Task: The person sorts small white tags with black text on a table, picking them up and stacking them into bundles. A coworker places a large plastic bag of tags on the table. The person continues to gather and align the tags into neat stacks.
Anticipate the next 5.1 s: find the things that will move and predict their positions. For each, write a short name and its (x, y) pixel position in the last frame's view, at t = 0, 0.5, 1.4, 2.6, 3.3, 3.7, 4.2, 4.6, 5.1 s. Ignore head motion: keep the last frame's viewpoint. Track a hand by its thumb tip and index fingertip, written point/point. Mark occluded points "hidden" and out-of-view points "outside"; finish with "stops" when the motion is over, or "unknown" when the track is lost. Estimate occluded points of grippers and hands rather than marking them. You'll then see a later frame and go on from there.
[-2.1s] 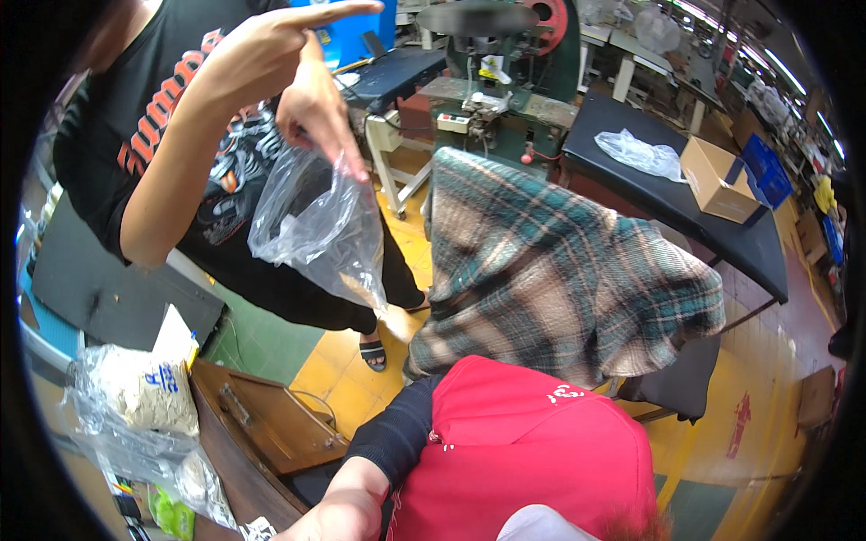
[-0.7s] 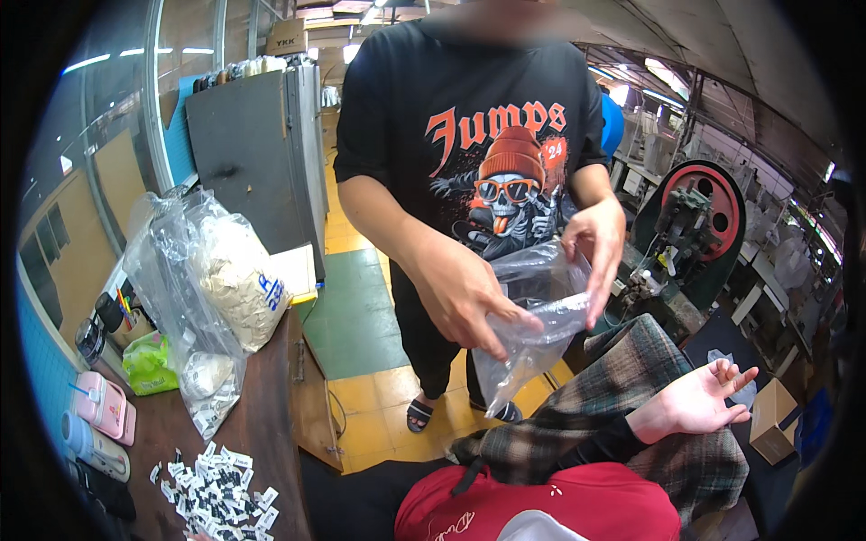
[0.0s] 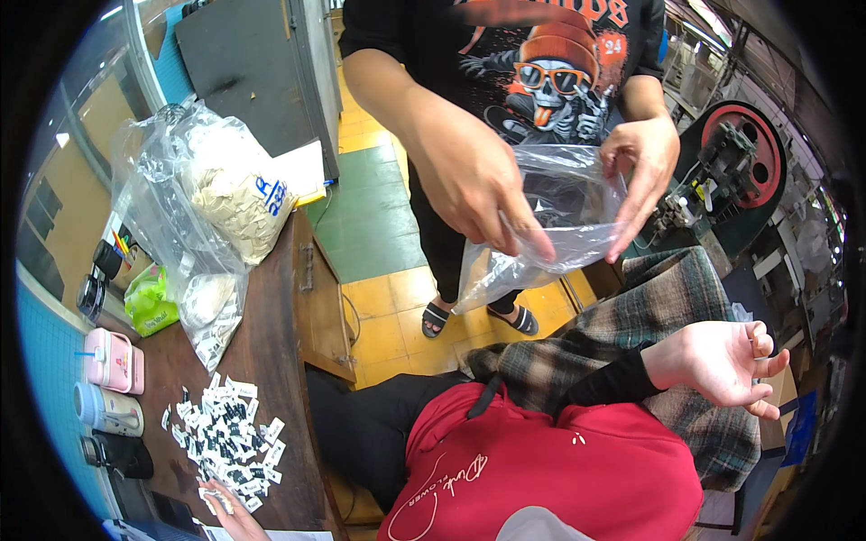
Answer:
empty clear plastic bag with red print: (541, 219) (541, 219) (541, 219) (541, 219) (541, 219) (541, 219) (541, 219) (541, 219) (202, 391)
right hand: (769, 395)/(775, 417) (513, 418)/(542, 359) (236, 515)/outside (197, 372)/(165, 346) (184, 241)/(176, 224) (206, 344)/(199, 344) (173, 127)/(164, 122) (157, 139)/(150, 125) (212, 352)/(206, 340)

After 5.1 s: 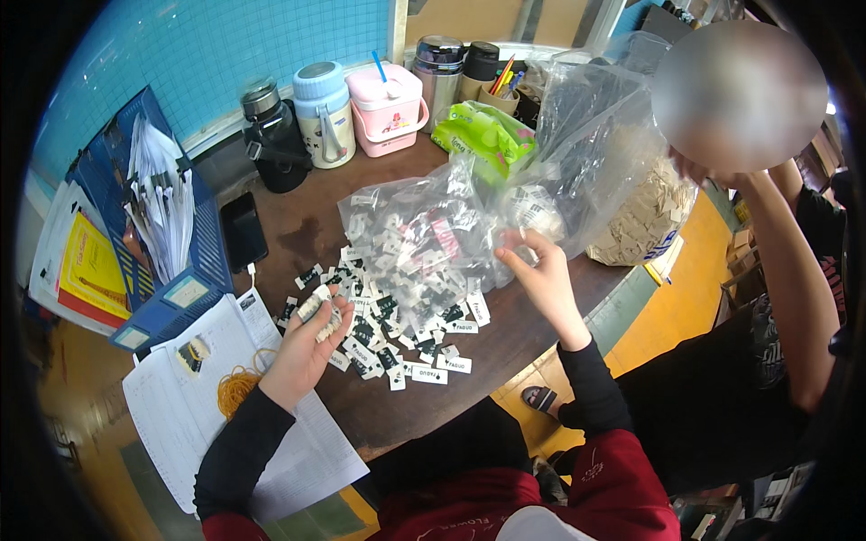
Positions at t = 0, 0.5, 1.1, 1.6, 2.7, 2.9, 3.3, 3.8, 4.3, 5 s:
stack of white tags: (321, 312) (319, 315) (321, 315) (313, 314) (331, 317) (333, 320) (344, 326) (373, 351) (377, 353) (385, 361)
empty clear plastic bag with red print: (422, 237) (466, 183) (476, 148) stops
left hand: (324, 302)/(333, 291) (322, 303)/(331, 293) (323, 304)/(332, 294) (315, 302)/(325, 290) (331, 304)/(348, 292) (336, 306)/(353, 294) (345, 310)/(363, 299) (374, 335)/(394, 325) (382, 344)/(401, 331) (393, 354)/(411, 343)
right hand: (499, 251)/(502, 235) (525, 158)/(517, 138) (428, 280)/(406, 190) (412, 529)/(377, 517) (478, 315)/(474, 300) (466, 304)/(479, 302) (449, 304)/(463, 304) (410, 348)/(396, 331) (410, 354)/(402, 327) (434, 354)/(426, 338)

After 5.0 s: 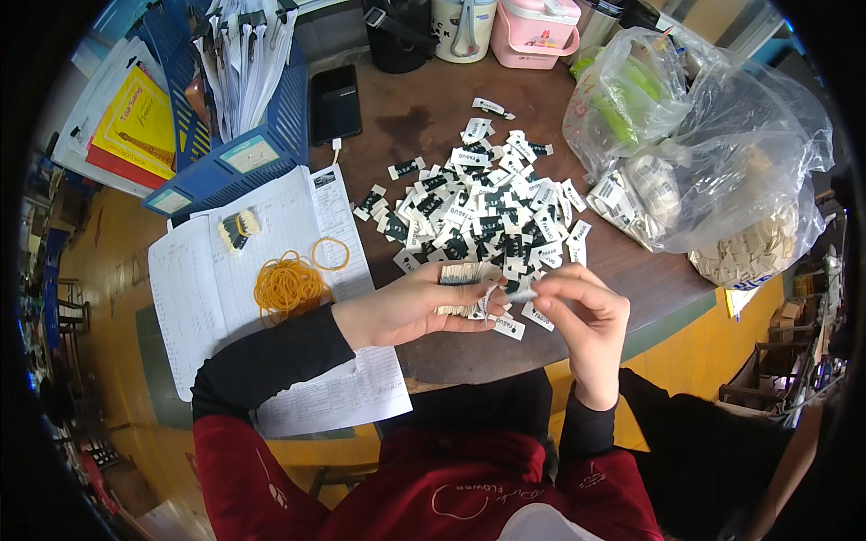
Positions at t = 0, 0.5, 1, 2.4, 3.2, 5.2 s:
stack of white tags: (470, 289) (469, 290) (473, 298) (454, 268) (468, 277) (458, 286)
left hand: (483, 285)/(501, 278) (487, 294)/(500, 280) (493, 306)/(508, 298) (471, 257)/(487, 251) (483, 282)/(505, 263) (471, 284)/(486, 272)
right hand: (534, 302)/(534, 282) (505, 299)/(499, 279) (511, 302)/(516, 293) (573, 260)/(583, 263) (486, 283)/(490, 286) (494, 323)/(489, 315)

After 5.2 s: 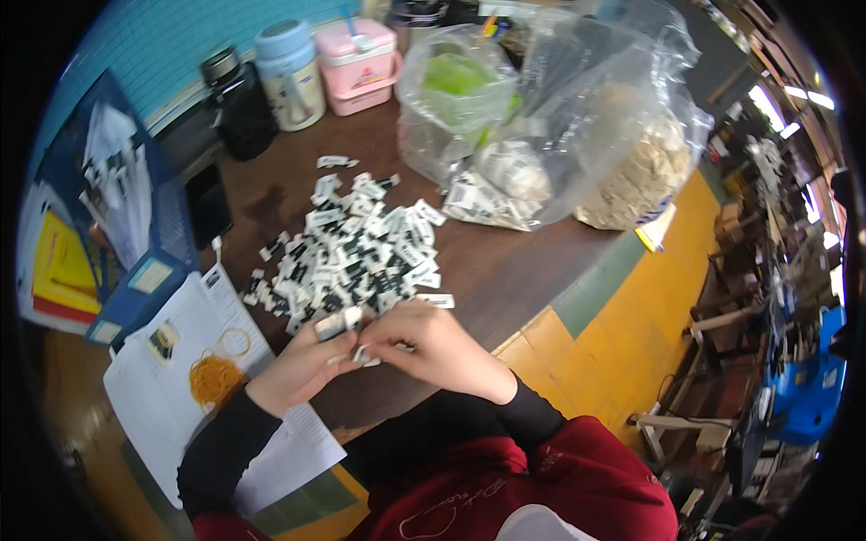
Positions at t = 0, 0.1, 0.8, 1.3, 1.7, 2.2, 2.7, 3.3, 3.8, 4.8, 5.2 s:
stack of white tags: (342, 331) (346, 327) (347, 322) (339, 315) (336, 312) (334, 305) (333, 309) (342, 325) (337, 316) stops
left hand: (354, 325)/(368, 309) (363, 331)/(377, 312) (359, 313)/(374, 303) (348, 303)/(365, 296) (345, 299)/(362, 290) (347, 302)/(355, 283) (346, 300)/(358, 286) (360, 319)/(373, 304) (347, 302)/(364, 292) stops
right hand: (382, 353)/(375, 348) (377, 330)/(371, 322) (401, 286)/(390, 255) (398, 275)/(417, 263) (394, 276)/(408, 267) (365, 301)/(370, 297) (364, 337)/(349, 293) (363, 353)/(327, 289) (426, 255)/(433, 245) (443, 285)/(441, 268) (444, 277)/(442, 267)

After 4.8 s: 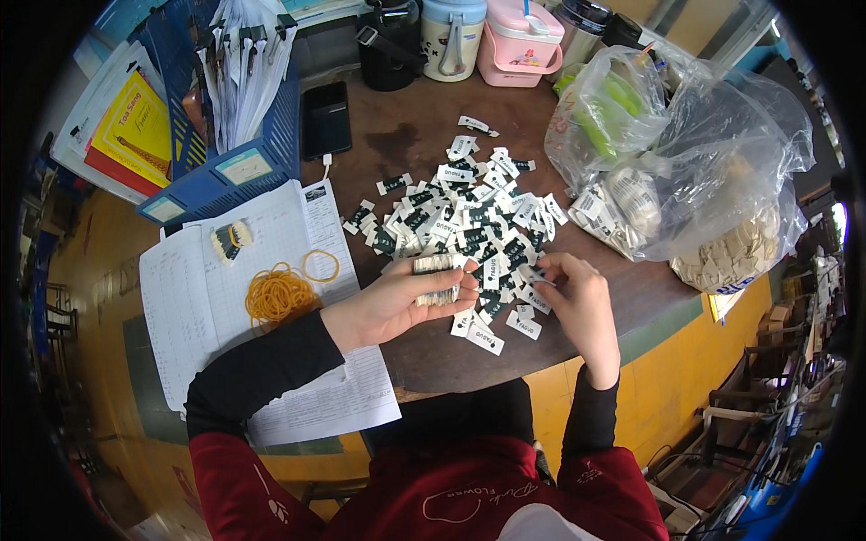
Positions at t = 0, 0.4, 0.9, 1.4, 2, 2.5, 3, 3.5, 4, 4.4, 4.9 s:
stack of white tags: (437, 279) (440, 277) (446, 279) (441, 282) (444, 288) (440, 289) (416, 299) stops
left hand: (459, 271)/(472, 268) (458, 271)/(474, 261) (456, 266)/(472, 256) (457, 267)/(473, 267) (465, 288)/(480, 274) (460, 290)/(473, 276) (429, 282)/(440, 259) (424, 285)/(432, 259) (425, 286)/(434, 261) (428, 287)/(441, 268) (426, 284)/(443, 271)
right hand: (544, 286)/(548, 269) (553, 279)/(553, 269) (472, 282)/(482, 259) (451, 316)/(454, 247) (453, 318)/(454, 245) (446, 320)/(446, 248) (427, 327)/(436, 248) (419, 329)/(430, 254) (421, 331)/(432, 258) stops

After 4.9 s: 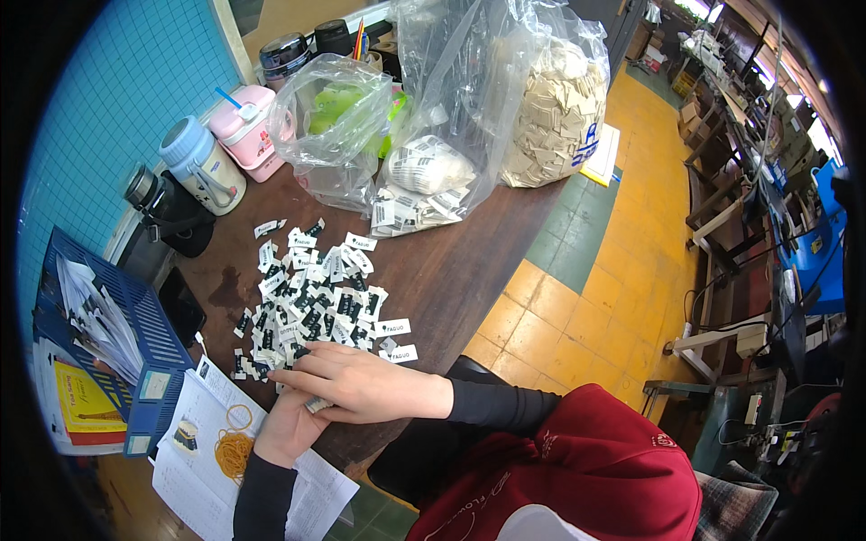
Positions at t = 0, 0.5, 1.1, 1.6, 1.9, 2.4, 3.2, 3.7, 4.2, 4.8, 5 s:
stack of white tags: (311, 400) (314, 391) (318, 382) (311, 383) (305, 380) (281, 369) (282, 375) (281, 376) (278, 372) (296, 374) (299, 373)
left hand: (312, 378)/(321, 357) (318, 381)/(323, 357) (316, 374)/(325, 358) (313, 375)/(323, 359) (305, 371)/(313, 356) (269, 360)/(279, 340) (269, 360)/(280, 340) (266, 362)/(280, 344) (263, 358)/(273, 338) (286, 365)/(300, 345) (294, 364)/(308, 344)
right hand: (324, 412)/(278, 372) (342, 405)/(305, 368) (487, 302)/(481, 274) (486, 289)/(484, 263) (513, 160)/(586, 130) (481, 133)/(549, 106) (504, 186)/(561, 156) (501, 197)/(560, 162) (497, 199)/(557, 164) (447, 251)/(523, 187) (448, 222)/(477, 188)

